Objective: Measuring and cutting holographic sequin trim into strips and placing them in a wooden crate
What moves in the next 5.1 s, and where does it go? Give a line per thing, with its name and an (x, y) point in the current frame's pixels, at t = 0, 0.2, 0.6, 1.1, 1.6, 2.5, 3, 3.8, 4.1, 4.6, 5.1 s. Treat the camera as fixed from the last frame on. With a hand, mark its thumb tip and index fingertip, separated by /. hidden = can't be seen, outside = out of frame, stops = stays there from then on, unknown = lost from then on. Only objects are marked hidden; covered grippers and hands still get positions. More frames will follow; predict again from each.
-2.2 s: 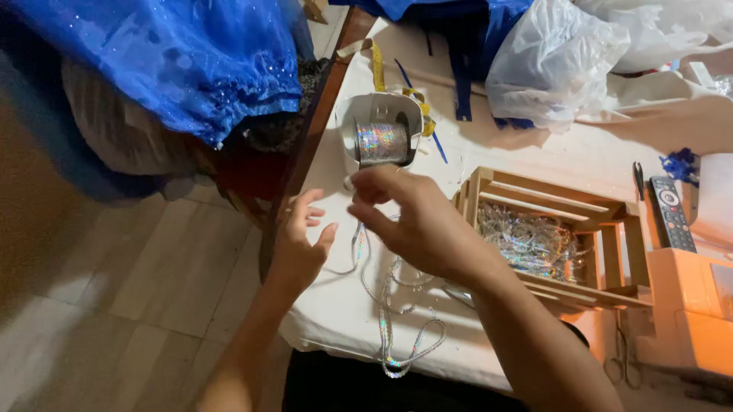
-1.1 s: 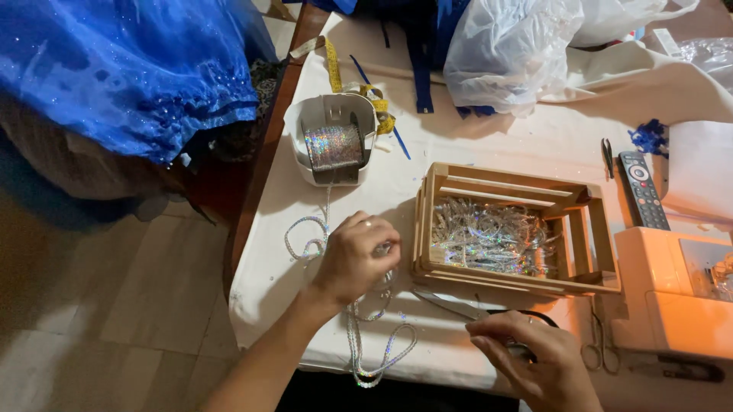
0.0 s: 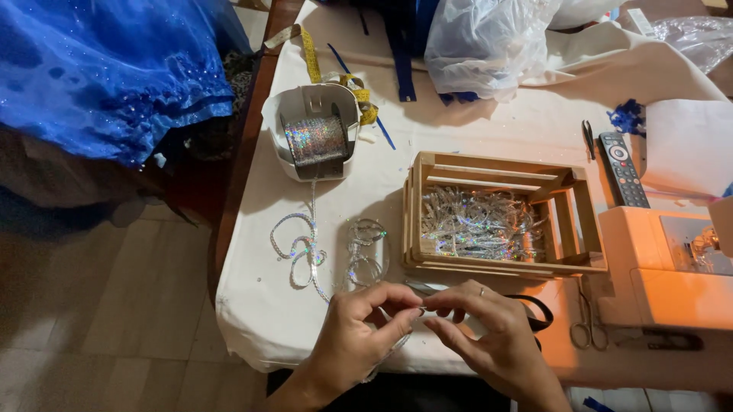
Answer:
large black-handled scissors: (487, 300) (487, 300) (487, 300) (487, 300) (487, 300) (487, 300) (485, 306) (511, 323) (512, 318) (481, 285) (471, 277)
holographic sequin trim strand: (419, 308) (420, 309) (422, 310) (414, 261) (413, 254) (414, 248) (414, 249) (501, 209) (496, 201) (485, 228) (475, 228)
left hand: (417, 311)/(421, 305) (420, 309)/(423, 303) (420, 307)/(422, 304) (406, 265)/(407, 265) (407, 261)/(404, 258) (408, 248)/(405, 253) (413, 247)/(408, 251) (495, 208)/(495, 214) (492, 196)/(491, 206) (481, 227)/(482, 231) (475, 229)/(472, 231)
right hand: (429, 322)/(424, 305) (436, 313)/(434, 299) (465, 298)/(463, 293) (613, 269)/(607, 267) (611, 269)/(605, 269) (608, 267)/(602, 270) (512, 349)/(500, 318) (523, 381)/(472, 315) (496, 365)/(479, 309) (461, 320)/(457, 279) (449, 307)/(459, 274)

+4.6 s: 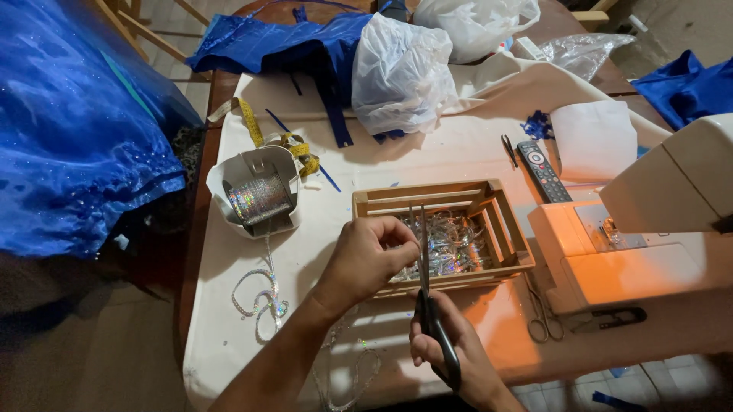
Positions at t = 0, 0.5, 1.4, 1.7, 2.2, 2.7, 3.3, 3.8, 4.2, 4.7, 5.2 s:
large black-handled scissors: (427, 302) (422, 297) (485, 247) (570, 236) (572, 237) (573, 247) (430, 314) (426, 300) (476, 268) (483, 261) (584, 245)
holographic sequin trim strand: (418, 250) (411, 251) (414, 273) (387, 267) (370, 280) (380, 271) (419, 245) (416, 251) (421, 288) (421, 287) (383, 272)
left hand: (415, 249)/(416, 253) (411, 252)/(410, 254) (406, 280)/(412, 281) (375, 273)/(375, 278) (363, 283)/(360, 279) (373, 271)/(371, 273) (416, 248)/(415, 252) (415, 255)/(411, 257) (419, 289)/(418, 295) (418, 295)/(415, 296) (377, 277)/(376, 279)
right hand: (416, 339)/(411, 301) (410, 330)/(416, 296) (455, 275)/(488, 244) (537, 260)/(573, 238) (540, 261)/(575, 238) (532, 277)/(579, 243) (425, 360)/(409, 321) (411, 334)/(409, 311) (434, 305)/(460, 268) (441, 291)/(469, 258) (540, 266)/(577, 248)

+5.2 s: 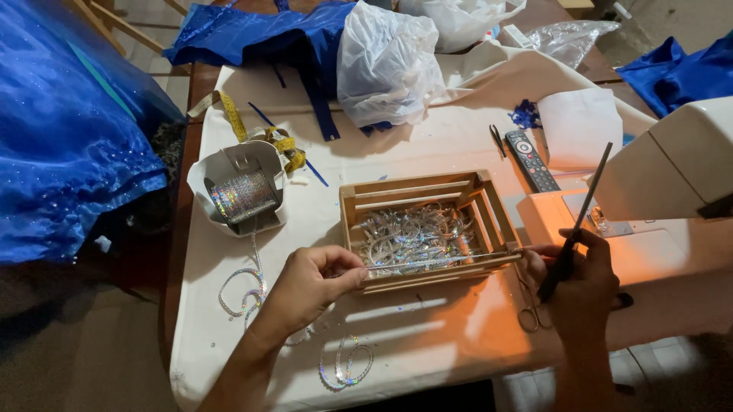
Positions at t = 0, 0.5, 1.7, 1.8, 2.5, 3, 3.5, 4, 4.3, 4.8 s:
large black-handled scissors: (573, 235) (572, 231) (419, 342) (417, 338) (409, 307) (461, 265) (467, 262) (580, 234) stops
holographic sequin trim strand: (373, 268) (361, 278) (390, 253) (395, 255) (394, 261) (404, 291) (407, 285) (370, 273) (365, 275) (359, 276)
left hand: (367, 273)/(366, 275) (354, 283)/(356, 275) (390, 251)/(384, 257) (396, 258)/(391, 260) (389, 266)/(391, 266) (400, 290)/(402, 296) (400, 292)/(401, 296) (361, 279)/(363, 280) (359, 278)/(353, 284) (350, 281)/(349, 283)
right hand: (529, 257)/(565, 237) (531, 255)/(565, 234) (415, 402)/(408, 358) (403, 396)/(404, 346) (384, 350)/(400, 309) (414, 303)/(441, 265) (426, 292)/(455, 255) (530, 256)/(568, 237) stops

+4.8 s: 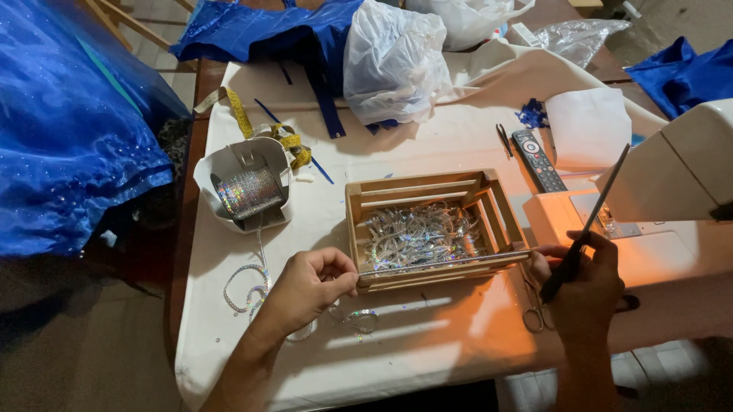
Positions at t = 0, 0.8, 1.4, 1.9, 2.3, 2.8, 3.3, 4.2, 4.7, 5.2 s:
large black-handled scissors: (583, 235) (440, 333) (418, 300) (417, 301) (417, 301) (471, 254) (476, 249) (585, 234) (584, 232) (577, 227)
holographic sequin trim strand: (364, 274) (401, 238) (406, 251) (403, 252) (403, 250) (412, 277) (407, 275) (368, 274) (365, 275) (369, 267)
left hand: (355, 279)/(354, 281) (401, 238)/(401, 244) (404, 251)/(405, 255) (399, 254)/(404, 256) (400, 252)/(402, 256) (410, 275)/(410, 281) (399, 283)/(403, 278) (358, 278)/(356, 281) (356, 277)/(356, 281) (359, 268)/(360, 271)
right hand: (535, 256)/(573, 236) (429, 397)/(426, 345) (398, 340)/(406, 307) (398, 349)/(404, 306) (400, 341)/(404, 311) (426, 291)/(454, 253) (435, 275)/(465, 246) (535, 256)/(574, 238) (535, 255)/(574, 236) (525, 245)/(572, 227)

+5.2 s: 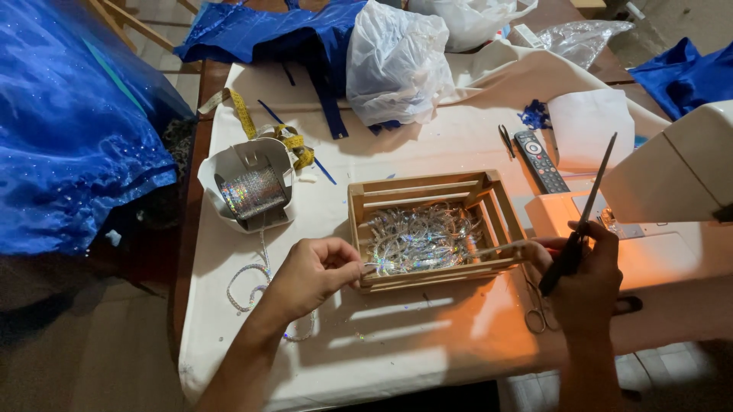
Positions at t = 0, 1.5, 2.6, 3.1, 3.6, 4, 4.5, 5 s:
large black-handled scissors: (580, 228) (459, 279) (574, 234) (587, 236) (587, 236) (587, 236) (588, 250) (427, 326)
holographic sequin trim strand: (371, 267) (409, 266) (382, 276) (369, 275) (364, 275) (364, 274) (370, 263) (408, 248)
left hand: (361, 268)/(362, 271) (412, 264)/(410, 273) (377, 279)/(376, 282) (358, 283)/(358, 280) (355, 280)/(354, 282) (355, 278)/(354, 282) (371, 265)/(368, 269) (409, 249)/(407, 254)
right hand: (527, 245)/(574, 228) (422, 326)/(443, 286) (523, 258)/(559, 238) (537, 255)/(576, 239) (538, 257)/(576, 237) (538, 255)/(575, 238) (525, 275)/(574, 246) (421, 382)/(409, 338)

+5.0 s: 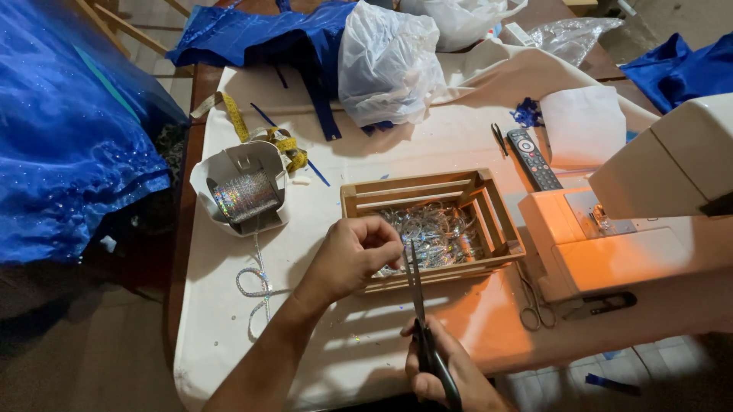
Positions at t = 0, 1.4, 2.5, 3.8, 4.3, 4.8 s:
large black-handled scissors: (421, 326) (460, 253) (584, 231) (417, 326) (414, 303) (452, 271)
holographic sequin trim strand: (401, 248) (406, 279) (362, 273) (399, 246) (401, 255) (401, 274)
left hand: (402, 249)/(399, 255) (403, 283)/(406, 286) (354, 276)/(351, 281) (400, 247)/(397, 253) (399, 254)/(402, 256) (400, 272)/(401, 279)
right hand: (416, 382)/(404, 338) (416, 287)/(443, 254) (531, 253)/(571, 237) (405, 377)/(402, 339) (395, 340)/(400, 311) (409, 321)/(433, 282)

